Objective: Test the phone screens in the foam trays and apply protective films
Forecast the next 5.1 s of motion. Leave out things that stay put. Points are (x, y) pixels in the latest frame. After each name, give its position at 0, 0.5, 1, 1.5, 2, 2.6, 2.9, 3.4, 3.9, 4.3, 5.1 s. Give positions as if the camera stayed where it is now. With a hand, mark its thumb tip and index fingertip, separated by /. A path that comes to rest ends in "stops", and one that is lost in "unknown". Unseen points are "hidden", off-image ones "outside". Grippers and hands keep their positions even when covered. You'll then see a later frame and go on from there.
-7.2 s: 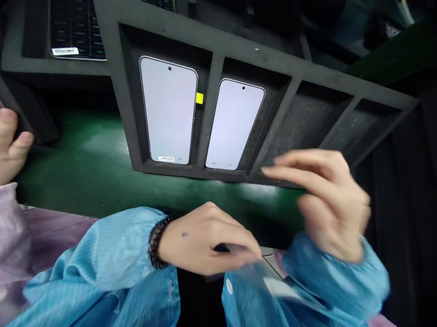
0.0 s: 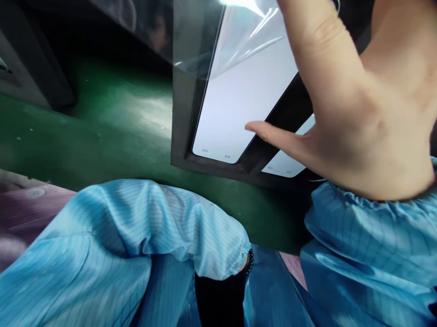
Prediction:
clear protective film with white label: (229, 32) (247, 124) (247, 117) (245, 122) (253, 122) (270, 125) (253, 109) (251, 111) hidden (259, 115) (254, 113)
right hand: (406, 99)/(312, 142) (294, 117)/(246, 127) (341, 196)/(330, 184) (310, 86)/(288, 91) (325, 80)/(317, 93) unknown

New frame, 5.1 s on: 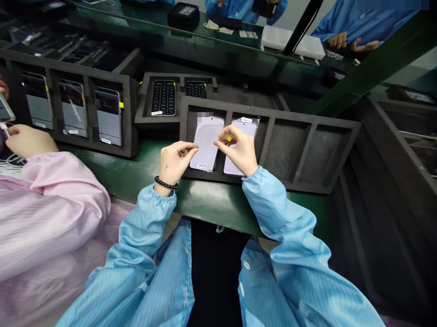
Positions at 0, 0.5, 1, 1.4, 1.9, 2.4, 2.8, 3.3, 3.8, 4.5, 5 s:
left hand: (197, 149)/(197, 150) (192, 150)/(197, 147) (192, 151)/(198, 149) (193, 152)/(199, 149) (177, 150)/(176, 140) (194, 165)/(185, 149) (193, 162)/(187, 150) (194, 162)/(186, 150) (195, 163)/(186, 150) (193, 161)/(187, 151) (196, 164)/(187, 151)
right hand: (212, 142)/(221, 140) (215, 143)/(219, 142) (215, 143)/(220, 144) (216, 144)/(219, 144) (237, 133)/(243, 118) (232, 182)/(227, 172) (233, 182)/(227, 171) (233, 181)/(228, 170) (235, 181)/(227, 169) stops

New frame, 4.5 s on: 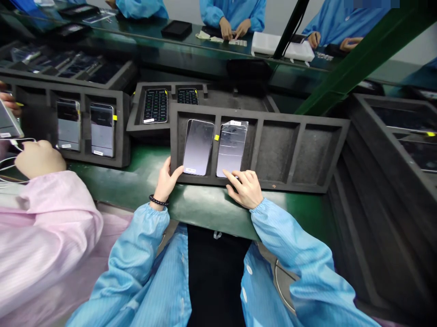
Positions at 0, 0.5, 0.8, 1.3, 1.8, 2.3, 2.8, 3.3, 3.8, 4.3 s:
left hand: (185, 165)/(180, 156) (189, 168)/(180, 156) (183, 164)/(180, 155) (179, 159)/(164, 141) (198, 154)/(199, 136) (205, 135)/(209, 118) (207, 135)/(194, 111) (205, 140)/(183, 105) (208, 140)/(187, 107) (207, 146)/(189, 112)
right hand: (228, 183)/(221, 171) (229, 182)/(219, 171) (229, 182)/(223, 172) (237, 174)/(230, 172) (234, 155)/(232, 141) (243, 144)/(246, 131) (251, 145)/(245, 130) (253, 147)/(242, 142) (252, 151)/(241, 145) (251, 155)/(241, 151)

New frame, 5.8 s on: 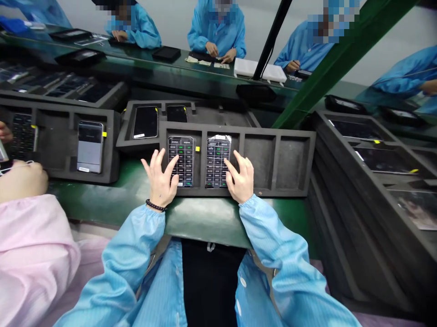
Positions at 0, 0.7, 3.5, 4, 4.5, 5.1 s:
black foam tray with four phones: (393, 181) (393, 181) (393, 181) (393, 181) (389, 193) (407, 245)
left hand: (178, 172)/(178, 155) (185, 175)/(188, 159) (147, 174)/(157, 176) unknown
right hand: (229, 171)/(225, 160) (230, 170)/(225, 162) (117, 81)/(120, 86) (334, 243)/(315, 234) outside outside

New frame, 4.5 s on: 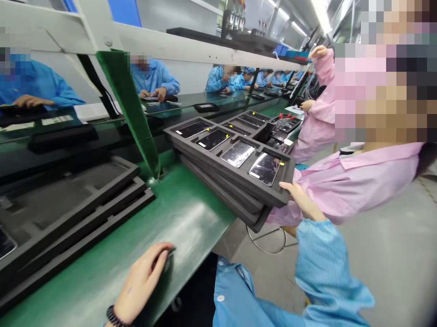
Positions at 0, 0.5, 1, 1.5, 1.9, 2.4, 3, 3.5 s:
black foam tray with four phones: (229, 150) (244, 173) (272, 229) (148, 291) (130, 276) (118, 295) (112, 301) (112, 301)
left hand: (170, 252)/(172, 249) (199, 200)/(201, 195) (177, 216)/(181, 211) outside outside (113, 295)/(116, 299) (160, 265)/(162, 257) (161, 263)/(158, 255)
right hand: (279, 181)/(276, 183) (321, 239)/(322, 224) unknown

